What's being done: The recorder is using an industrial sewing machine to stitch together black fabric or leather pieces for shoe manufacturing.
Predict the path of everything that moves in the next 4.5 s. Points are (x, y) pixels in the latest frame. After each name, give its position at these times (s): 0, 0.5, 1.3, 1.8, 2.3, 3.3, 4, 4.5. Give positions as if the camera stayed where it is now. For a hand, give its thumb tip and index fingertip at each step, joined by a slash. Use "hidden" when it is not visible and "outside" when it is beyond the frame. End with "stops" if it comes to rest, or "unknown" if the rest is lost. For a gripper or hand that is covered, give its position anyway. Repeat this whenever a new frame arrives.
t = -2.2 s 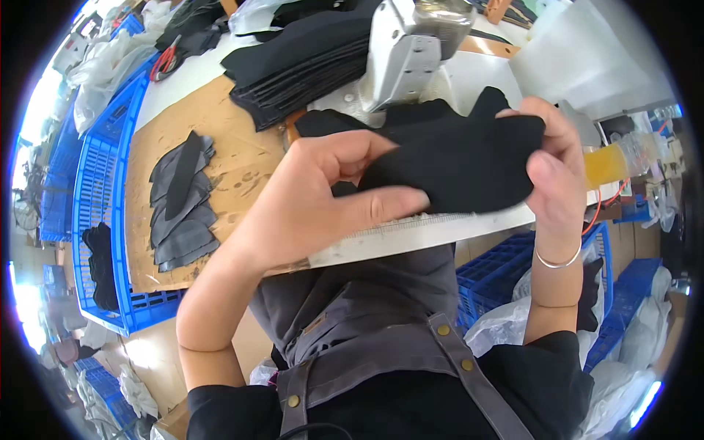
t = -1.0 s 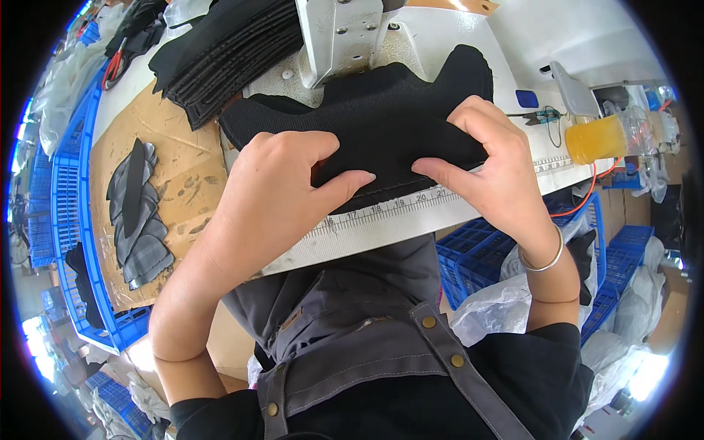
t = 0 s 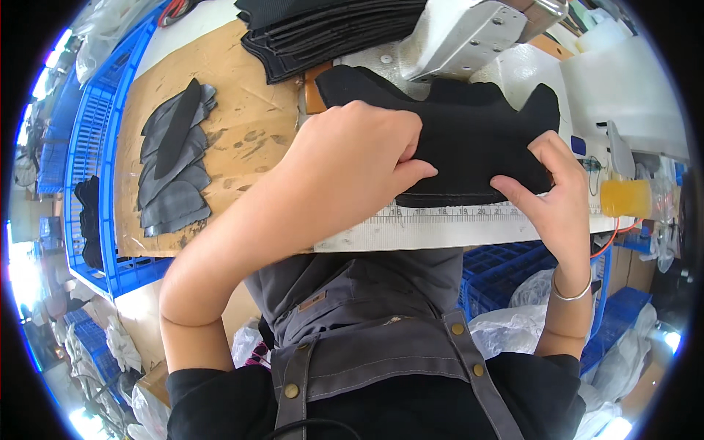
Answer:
large black shoe upper panel: (456, 134) (456, 134) (456, 134) (458, 133) outside outside stops
small black oval reinforcement patch: (177, 128) (177, 128) (177, 128) (177, 128) (177, 128) (177, 128) (193, 128) (188, 132)
left hand: (423, 174)/(388, 154) (437, 228)/(474, 156) (434, 206)/(486, 172) (429, 226)/(462, 164) (123, 112)/(135, 17) (245, 14)/outside (210, 80)/(200, 84) (197, 97)/(187, 99)
right hand: (498, 184)/(534, 167) (506, 172)/(538, 171) (513, 170)/(535, 176) (501, 200)/(502, 149) (527, 191)/(535, 176) (506, 198)/(498, 187) (507, 219)/(494, 209) (237, 117)/(223, 110)

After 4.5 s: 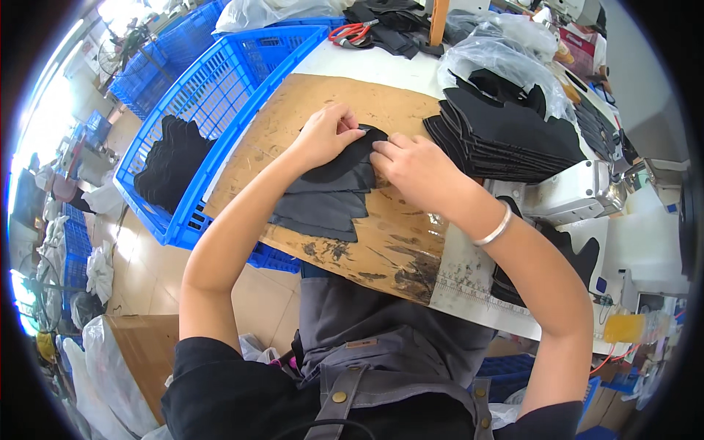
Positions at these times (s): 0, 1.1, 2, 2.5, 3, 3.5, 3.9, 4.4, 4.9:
small black oval reinforcement patch: (345, 157) (343, 152) (332, 137) (451, 67) (538, 280) (549, 275) stops
left hand: (359, 132)/(349, 127) (320, 166)/(299, 167) (322, 115)/(329, 125) (326, 147)/(329, 134) (504, 270)/(501, 269) (539, 276)/(526, 266) (532, 281)/(517, 259) stops
right hand: (394, 173)/(387, 161) (390, 165)/(380, 154) (343, 148)/(351, 143) (485, 67)/(499, 74) (563, 284)/(565, 271) (557, 291)/(558, 264) (553, 288)/(558, 262) (553, 291)/(558, 265) (545, 293)/(558, 256)

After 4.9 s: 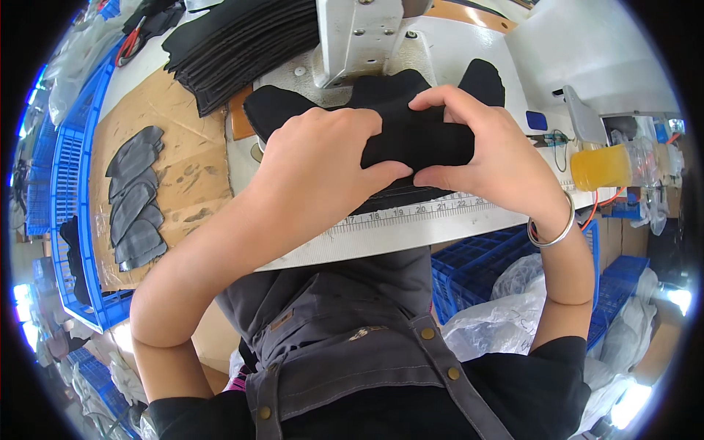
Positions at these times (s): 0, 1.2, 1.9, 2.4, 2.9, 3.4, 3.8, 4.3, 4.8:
small black oval reinforcement patch: (416, 145) (383, 153) (416, 155) (407, 153) (388, 158) (412, 138) (418, 124) hidden hidden
large black shoe upper panel: (394, 115) (394, 115) (394, 115) (394, 115) (394, 115) (403, 124) (404, 113) (83, 116) outside
left hand: (395, 169)/(357, 148) (313, 168)/(282, 156) (381, 220)/(419, 159) (387, 221)/(419, 162) (376, 225)/(367, 135) (410, 192)/(391, 106) (404, 184)/(393, 90) (24, 240)/(47, 133) (255, 26)/outside
right hand: (432, 173)/(420, 111) (434, 177)/(429, 106) (459, 142)/(457, 116) (467, 138)/(472, 111) (414, 207)/(409, 129) (477, 166)/(464, 119) (477, 143)/(472, 112) (406, 209)/(399, 191) (424, 194)/(407, 173)

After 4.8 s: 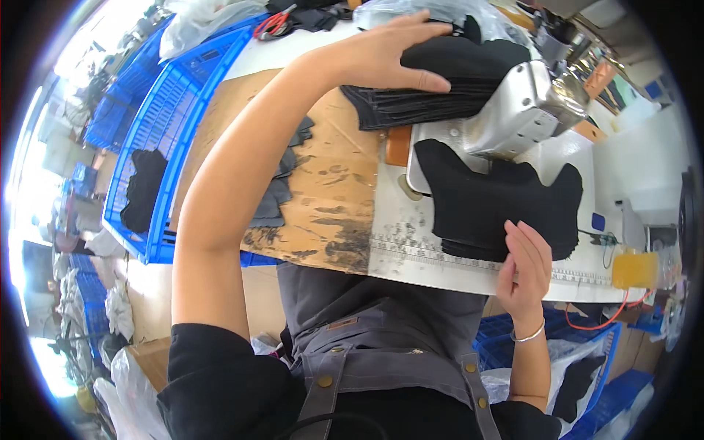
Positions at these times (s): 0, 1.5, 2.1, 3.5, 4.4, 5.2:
large black shoe upper panel: (456, 60) (433, 61) stops
small black oval reinforcement patch: hidden (255, 128) (171, 136) (526, 216) (526, 220) (511, 218)
left hand: (437, 81)/(438, 28) (238, 112)/(240, 115) (132, 138)/(140, 131) (506, 232)/(489, 198) (506, 233)/(491, 203) (482, 223)/(455, 210)
right hand: (510, 256)/(508, 237) (277, 174)/(303, 106) (266, 146)/(302, 86) (524, 231)/(523, 200) (528, 234)/(527, 201) (526, 244)/(523, 190)

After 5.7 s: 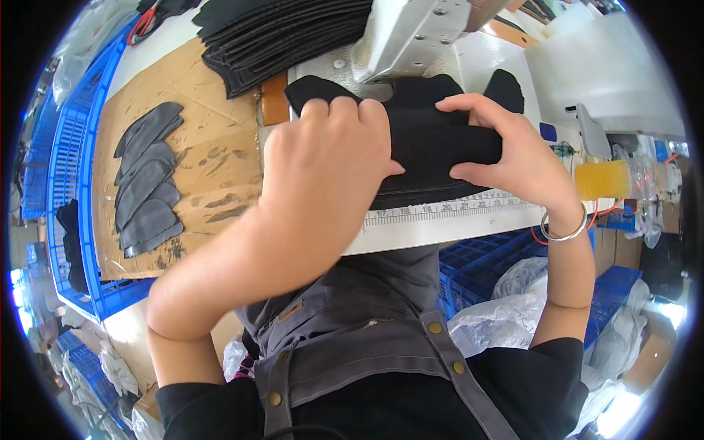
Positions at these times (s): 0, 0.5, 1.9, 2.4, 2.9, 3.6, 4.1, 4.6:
large black shoe upper panel: (416, 123) (416, 123) (420, 126) (246, 99) outside outside stops
small black oval reinforcement patch: (143, 185) (143, 185) (143, 185) hidden hidden (156, 167) (161, 167) (51, 228)
left hand: (377, 168)/(354, 137) (419, 226)/(456, 157) (392, 230)/(410, 158) (126, 165)/(139, 71) outside (167, 183)/(162, 166) (159, 170)/(154, 162) (45, 238)/(41, 230)
right hand: (464, 177)/(446, 112) (488, 151)/(478, 119) (474, 169)/(462, 128) (457, 178)/(448, 132) (432, 192)/(411, 161) (212, 225)/(195, 190) (192, 222)/(181, 177) (179, 214)/(152, 169)

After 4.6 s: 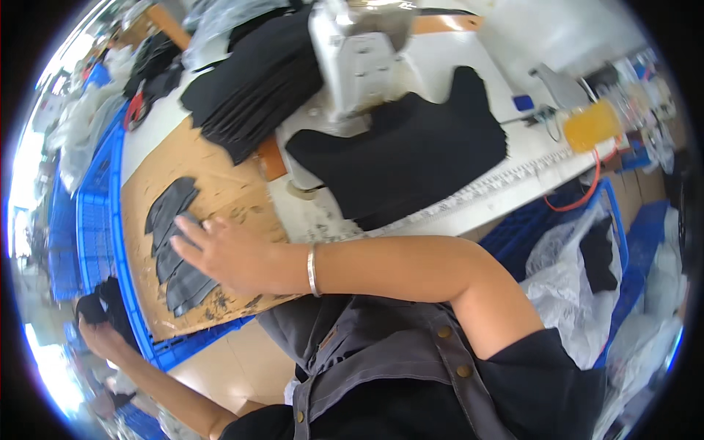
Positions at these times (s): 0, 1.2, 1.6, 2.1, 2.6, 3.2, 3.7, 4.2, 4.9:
small black oval reinforcement patch: (92, 309) (426, 150) (426, 153) (425, 153) (409, 158) (411, 159) (427, 156) (426, 157) (414, 168)
left hand: (89, 318)/(83, 312) (405, 172)/(371, 171) (407, 177)/(371, 169) (407, 177)/(373, 166) (378, 181)/(347, 184) (379, 191)/(357, 168) (427, 235)/(436, 167) (427, 233)/(437, 169) (396, 234)/(371, 176)
right hand: (212, 276)/(179, 243) (438, 165)/(442, 145) (439, 164)/(443, 143) (438, 164)/(441, 138) (440, 170)/(445, 130) (444, 171)/(450, 130) (457, 141)/(476, 138) (458, 143)/(475, 141) (475, 152)/(460, 111)

